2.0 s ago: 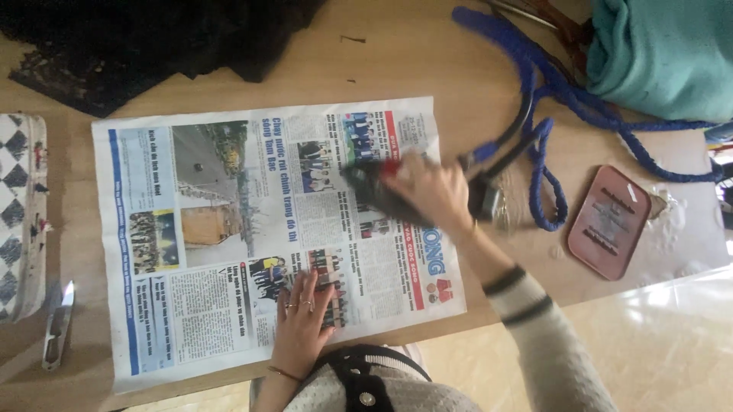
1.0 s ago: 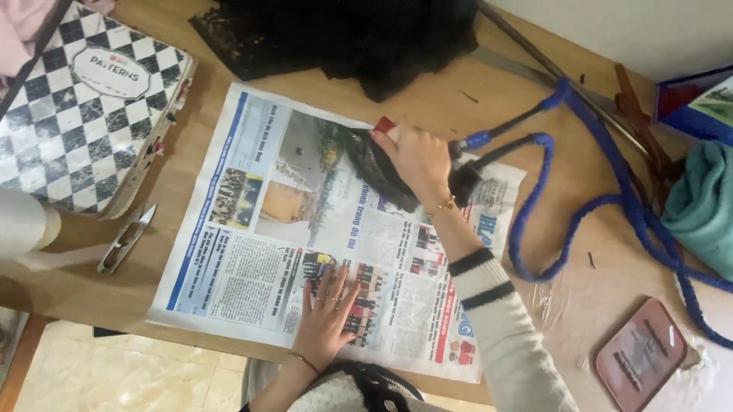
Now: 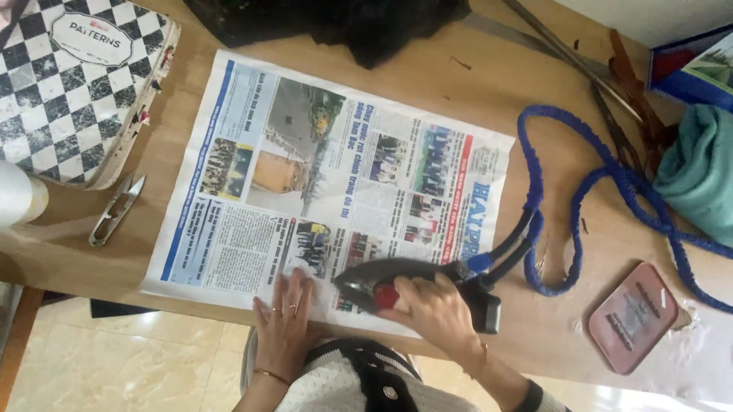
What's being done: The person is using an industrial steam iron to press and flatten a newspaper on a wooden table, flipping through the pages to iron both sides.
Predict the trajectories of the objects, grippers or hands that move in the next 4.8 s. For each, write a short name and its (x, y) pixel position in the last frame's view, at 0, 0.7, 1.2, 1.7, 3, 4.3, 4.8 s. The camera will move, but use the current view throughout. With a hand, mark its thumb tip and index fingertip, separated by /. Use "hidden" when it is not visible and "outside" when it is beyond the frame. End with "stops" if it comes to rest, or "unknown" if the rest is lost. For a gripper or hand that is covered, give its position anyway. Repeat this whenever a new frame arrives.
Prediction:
black steam iron with red handle: (412, 295) (364, 289) (444, 293) (471, 325) (466, 201) (460, 250) (422, 316)
left hand: (330, 336)/(309, 282) (285, 308)/(276, 313) (345, 327)/(355, 283) (362, 332)/(364, 276) (359, 335)/(360, 272) (323, 315)/(341, 297) (247, 303)/(266, 281)
right hand: (377, 299)/(404, 283) (320, 308)/(343, 289) (420, 287)/(441, 273) (431, 329)/(459, 315) (446, 168)/(468, 161) (430, 246)/(453, 233) (385, 326)/(410, 303)

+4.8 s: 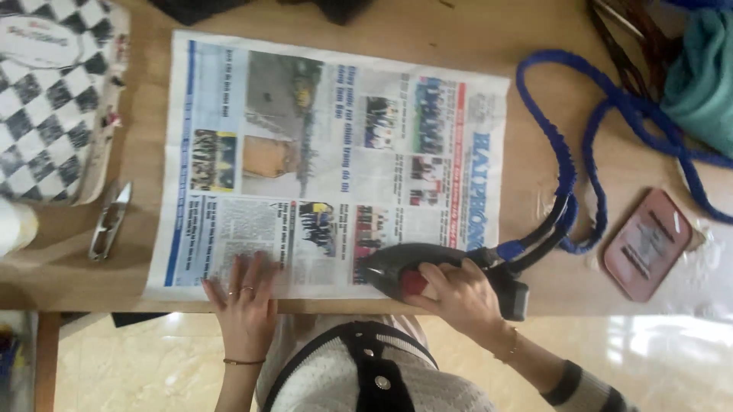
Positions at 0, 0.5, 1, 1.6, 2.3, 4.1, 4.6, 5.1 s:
black steam iron with red handle: (438, 279) (362, 115) (351, 219) (298, 110) (356, 245) (686, 290) stops
newspaper: (332, 174) (332, 174) (332, 174) (332, 174) (332, 174) (339, 179) (324, 112) (365, 88)
left hand: (261, 291)/(276, 267) (274, 292)/(275, 271) (280, 282)/(287, 271) (278, 284)/(278, 271) (311, 285)/(297, 269) (360, 125)/(350, 139) unknown
right hand: (402, 295)/(424, 268) (329, 75)/(357, 63) (321, 243)/(340, 211) (255, 66)/(289, 69) (326, 277)/(356, 249) (505, 294)/(512, 271) (492, 291)/(488, 281) (547, 195)/(550, 192)

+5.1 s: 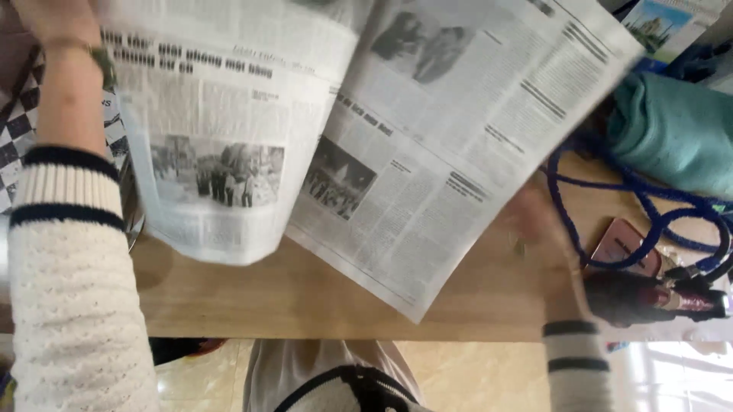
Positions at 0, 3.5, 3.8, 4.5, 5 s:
black steam iron with red handle: (651, 299) (622, 313) (471, 267) (394, 213) (393, 159)
newspaper: (344, 132) (326, 186) stops
right hand: (504, 211)/(506, 208) (614, 299)/(630, 284) (474, 262)/(476, 243) (401, 183)/(407, 170) (400, 143)/(406, 129)

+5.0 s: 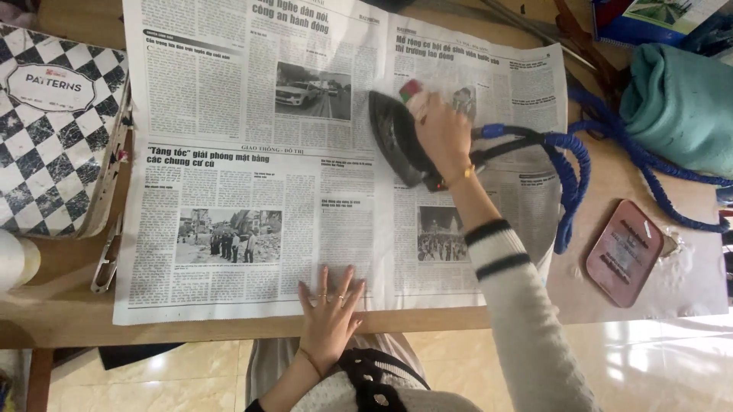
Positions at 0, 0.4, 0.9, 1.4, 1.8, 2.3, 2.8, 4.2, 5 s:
black steam iron with red handle: (415, 140) (413, 262) (424, 270) (396, 247) (387, 233) (388, 237) (379, 240) (414, 306) (478, 197)
blue fabric-wrapped iron cord: (584, 149) (584, 149) (584, 149) (551, 168) (546, 135) (579, 28) (540, 100) stops
left hand: (362, 322)/(363, 279) (357, 302)/(341, 283) (431, 291)/(425, 260) (407, 258)/(385, 235) (404, 243)/(382, 225) (401, 245)/(381, 226) (404, 245)/(379, 223) (332, 311)/(316, 287) (412, 320)/(408, 281)
right hand: (421, 123)/(427, 108) (412, 248)/(412, 234) (594, 239)/(608, 220) (554, 192)/(544, 180) (553, 129)/(551, 131) outside (527, 55)/(556, 15) (388, 332)/(403, 293) (455, 205)/(467, 180)

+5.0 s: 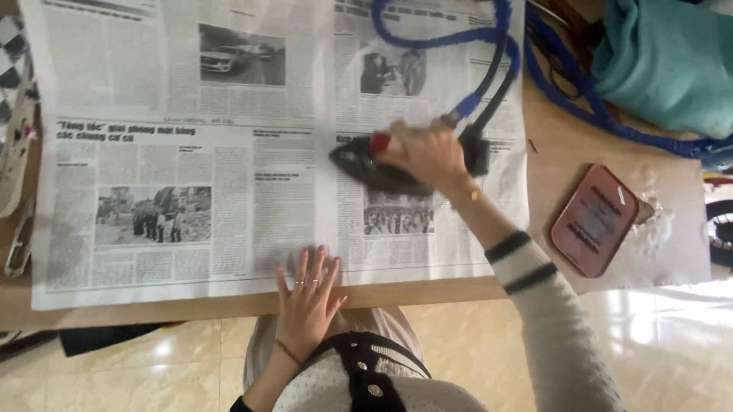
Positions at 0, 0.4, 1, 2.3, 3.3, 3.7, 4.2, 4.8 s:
black steam iron with red handle: (405, 160) (450, 247) (461, 105) (322, 114) (229, 181) (230, 173) (229, 179) (188, 237)
metal thread snips: (19, 243) (19, 243) (19, 243) (19, 243) (39, 245) outside outside outside
left hand: (346, 296)/(335, 255) (366, 254)/(354, 216) (373, 238)/(358, 196) (345, 306)/(351, 265) (41, 264)/(18, 271) outside outside (36, 337)/(26, 337)
right hand: (377, 169)/(396, 143) (427, 271)/(445, 238) (438, 76)/(464, 68) (284, 101)/(317, 90) (184, 175)/(219, 147) (187, 166)/(220, 138) (189, 188)/(214, 160) (151, 255)/(170, 219)

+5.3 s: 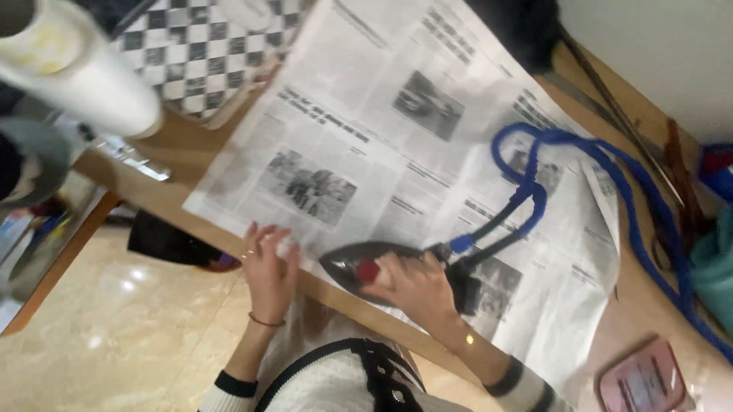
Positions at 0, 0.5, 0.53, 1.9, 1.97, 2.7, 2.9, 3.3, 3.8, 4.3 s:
black steam iron with red handle: (394, 277) (540, 239) (546, 238) (531, 243) (524, 238) (538, 112) (542, 105) (546, 188) (608, 224) (637, 167)
newspaper: (407, 177) (426, 187) (427, 187) (421, 179) (422, 180) (428, 173) stops
left hand: (305, 251)/(298, 235) (405, 319)/(444, 307) (407, 317)/(443, 305) (427, 338)/(448, 318) (431, 349)/(441, 318) (457, 261)/(461, 225) (454, 257)/(459, 221) (466, 245)/(466, 209) (481, 242)/(482, 206) (480, 241)/(481, 204)
right hand: (370, 294)/(390, 266) (525, 213)/(550, 210) (530, 213)/(556, 210) (504, 234)/(533, 217) (496, 228)/(526, 212) (527, 72)/(549, 92) (530, 66)/(550, 75) (522, 186)/(538, 168) (597, 209)/(618, 201) (638, 138)/(658, 144)

